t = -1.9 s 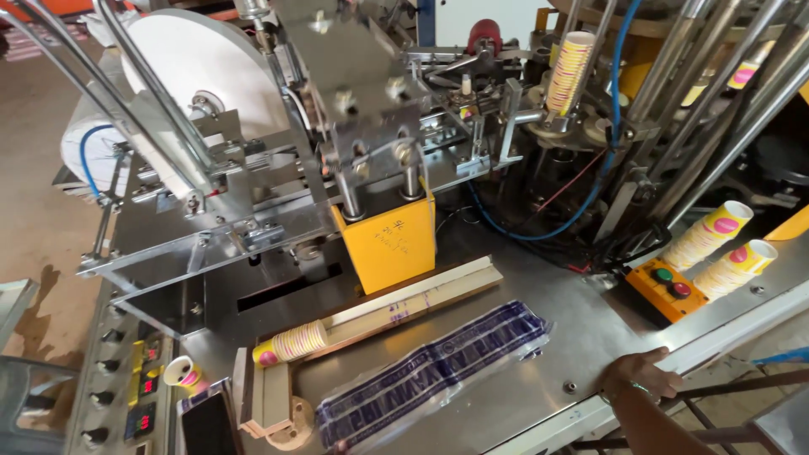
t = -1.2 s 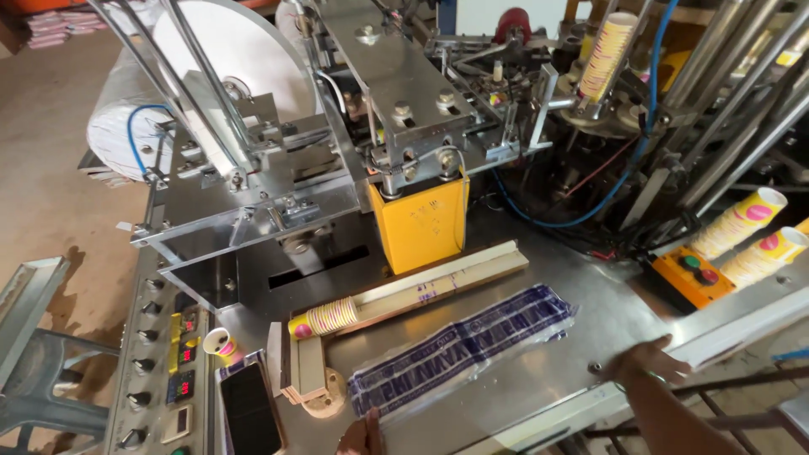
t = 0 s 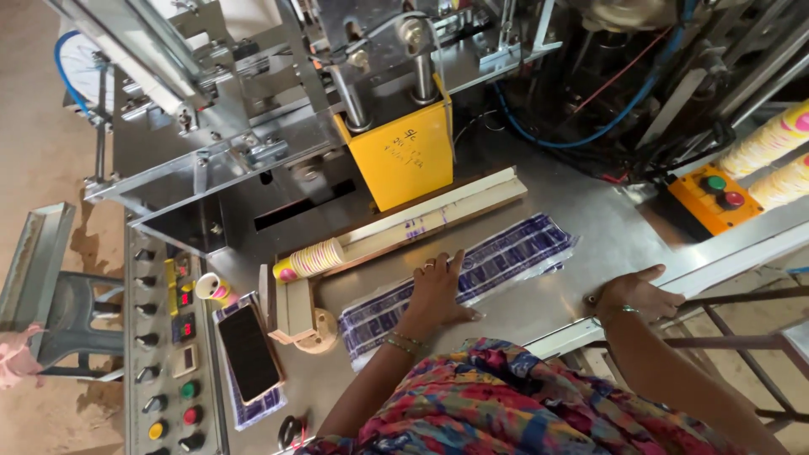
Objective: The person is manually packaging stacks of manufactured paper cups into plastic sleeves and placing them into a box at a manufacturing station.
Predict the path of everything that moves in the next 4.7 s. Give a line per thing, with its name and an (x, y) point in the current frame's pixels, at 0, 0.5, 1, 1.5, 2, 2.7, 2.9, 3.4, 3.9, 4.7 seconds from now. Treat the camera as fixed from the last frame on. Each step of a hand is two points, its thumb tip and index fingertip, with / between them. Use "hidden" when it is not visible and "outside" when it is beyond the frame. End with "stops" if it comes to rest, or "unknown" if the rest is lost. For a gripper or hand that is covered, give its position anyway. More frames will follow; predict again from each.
left hand: (479, 324)/(459, 252) (484, 317)/(460, 249) (500, 276)/(467, 231) (500, 274)/(465, 234) (500, 275)/(465, 232) (519, 274)/(493, 228) (539, 279)/(520, 228) (516, 289)/(493, 239) (464, 297)/(448, 271) (455, 308)/(452, 295)
right hand: (665, 268)/(684, 302) (661, 263)/(677, 294) (659, 264)/(678, 295) (661, 262)/(681, 293) (657, 262)/(677, 293) (656, 261)/(675, 291) (653, 261)/(671, 292) (655, 262)/(670, 293) (664, 264)/(679, 295) (662, 268)/(678, 299)

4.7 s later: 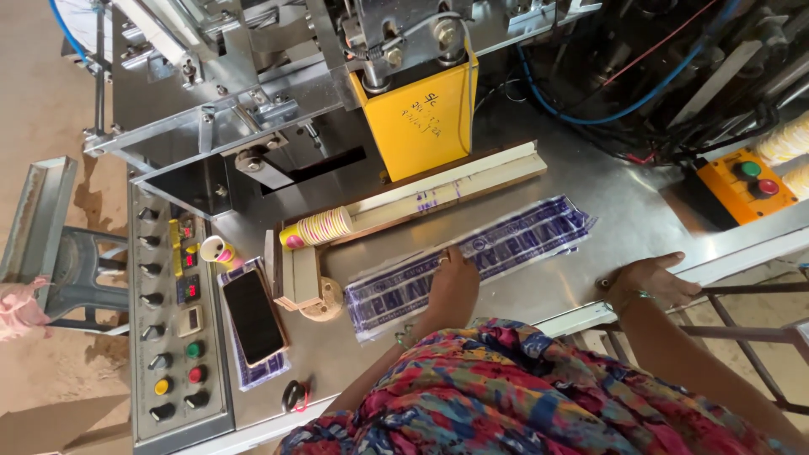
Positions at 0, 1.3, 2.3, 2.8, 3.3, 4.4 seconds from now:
left hand: (463, 284)/(461, 270) (460, 297)/(458, 270) (447, 296)/(446, 267) (460, 280)/(457, 270) (457, 274)/(456, 274) (458, 284)/(458, 267)

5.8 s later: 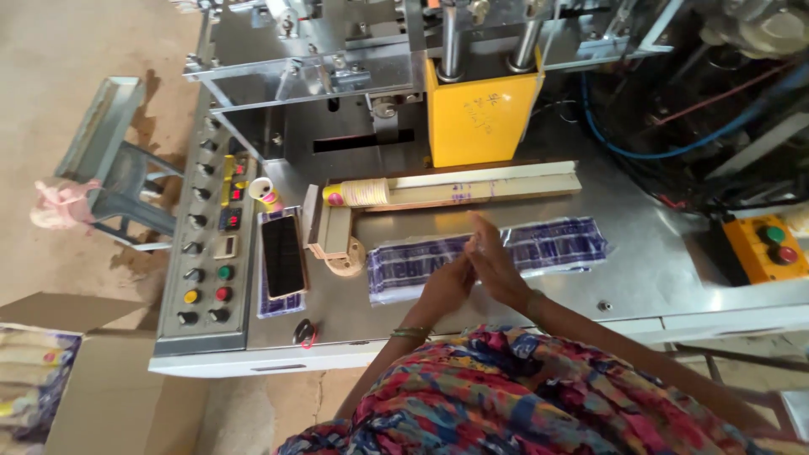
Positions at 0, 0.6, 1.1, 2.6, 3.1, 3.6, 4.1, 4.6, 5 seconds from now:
long stack of yellow paper cups: hidden hidden hidden outside outside outside (630, 121) (451, 192) (451, 192)
left hand: (473, 277)/(471, 248) (431, 240)/(430, 228) (457, 250)/(435, 222) (464, 254)/(432, 218) unknown
right hand: (474, 243)/(474, 215) (448, 249)/(451, 219) (468, 254)/(472, 226) outside outside outside (557, 159)/(597, 134) (464, 233)/(461, 232) (456, 270)/(473, 233)

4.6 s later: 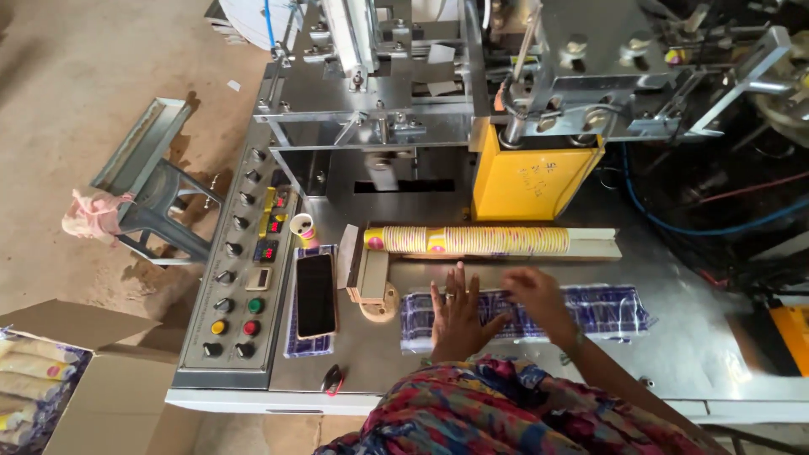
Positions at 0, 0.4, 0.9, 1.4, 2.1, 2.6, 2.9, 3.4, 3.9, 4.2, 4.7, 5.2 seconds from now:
left hand: (507, 319)/(473, 273) (492, 306)/(467, 273) (483, 314)/(476, 285) (504, 351)/(482, 300) (516, 364)/(493, 304) (499, 348)/(479, 299) (496, 347)/(477, 298) (495, 349)/(475, 298) (459, 333)/(439, 300) (410, 324)/(396, 314) (433, 325)/(401, 315) (429, 322)/(403, 321)
right hand: (506, 282)/(502, 279) (493, 317)/(512, 282) (486, 331)/(504, 289) (490, 336)/(504, 298) (492, 340)/(497, 300) (484, 354)/(500, 301) (493, 350)/(509, 302) (549, 327)/(571, 289) (596, 316)/(617, 295) (629, 316)/(650, 302) (602, 315)/(629, 300) (598, 322)/(625, 316)

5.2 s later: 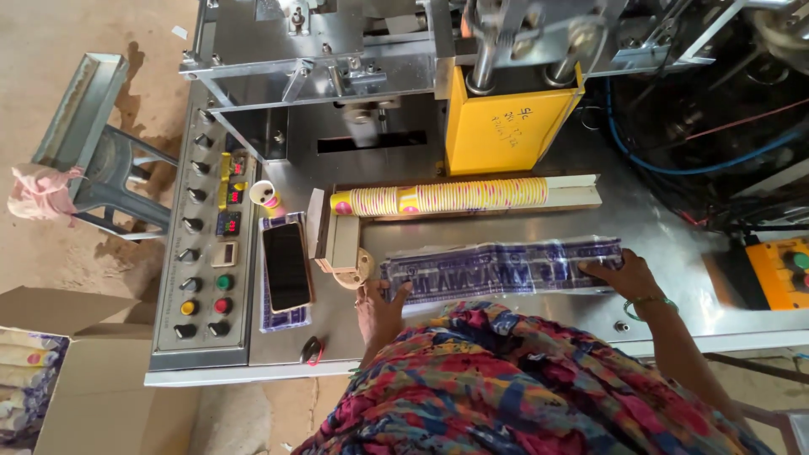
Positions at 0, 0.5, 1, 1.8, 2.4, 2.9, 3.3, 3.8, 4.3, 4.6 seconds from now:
long stack of yellow paper cups: (473, 196) (473, 196) (473, 196) (468, 197) (449, 197) stops
left hand: (409, 286)/(384, 287) (444, 292)/(444, 262) (437, 310)/(435, 256) (435, 308)/(435, 256) (432, 306)/(435, 257) (436, 310)/(436, 257) (431, 301)/(433, 285) (417, 285)/(416, 275) (358, 266)/(361, 258) (371, 262)/(374, 276)
right hand: (584, 269)/(611, 259) (515, 283)/(516, 240) (489, 291)/(493, 235) (532, 200)/(539, 187) (518, 198)/(517, 190) (510, 290)/(511, 260) (506, 300)/(508, 261) (562, 265)/(560, 253) (610, 237)/(606, 230) (601, 248)/(605, 232)

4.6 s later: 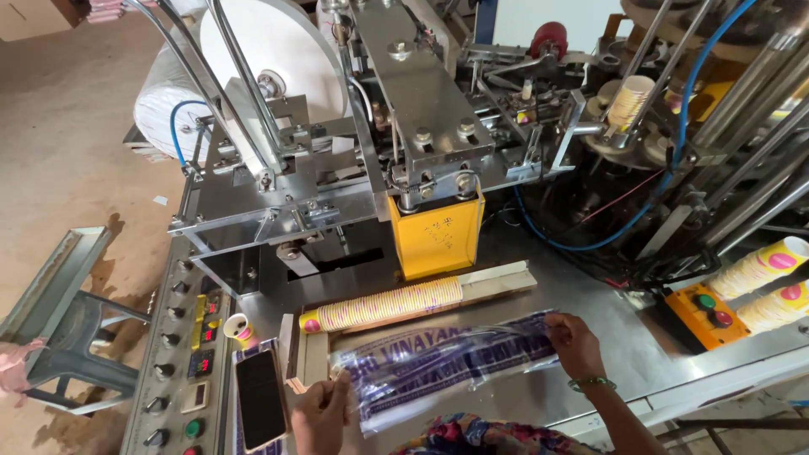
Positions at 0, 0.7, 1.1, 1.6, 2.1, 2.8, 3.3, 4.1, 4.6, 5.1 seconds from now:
single purple printed plastic sleeve: (449, 360) (456, 372) (446, 370) (453, 406) (452, 408) (481, 402) (477, 406) (475, 411) (480, 413) (473, 419)
left hand: (344, 377)/(348, 393) (367, 414)/(371, 424) (342, 412)/(341, 403) (440, 428)/(446, 412) (425, 402)/(424, 412) (442, 394)/(444, 389) (441, 393)/(441, 399) (445, 397)/(443, 400) (458, 406)/(455, 402) (464, 409)/(436, 419)
right hand: (551, 334)/(551, 319) (541, 338)/(540, 329) (550, 333)/(555, 321) (469, 433)/(436, 373) (469, 419)/(461, 395) (486, 373)/(482, 369) (481, 382)/(478, 376) (471, 384)/(460, 371) (474, 377)/(464, 367) (457, 401)/(463, 387)

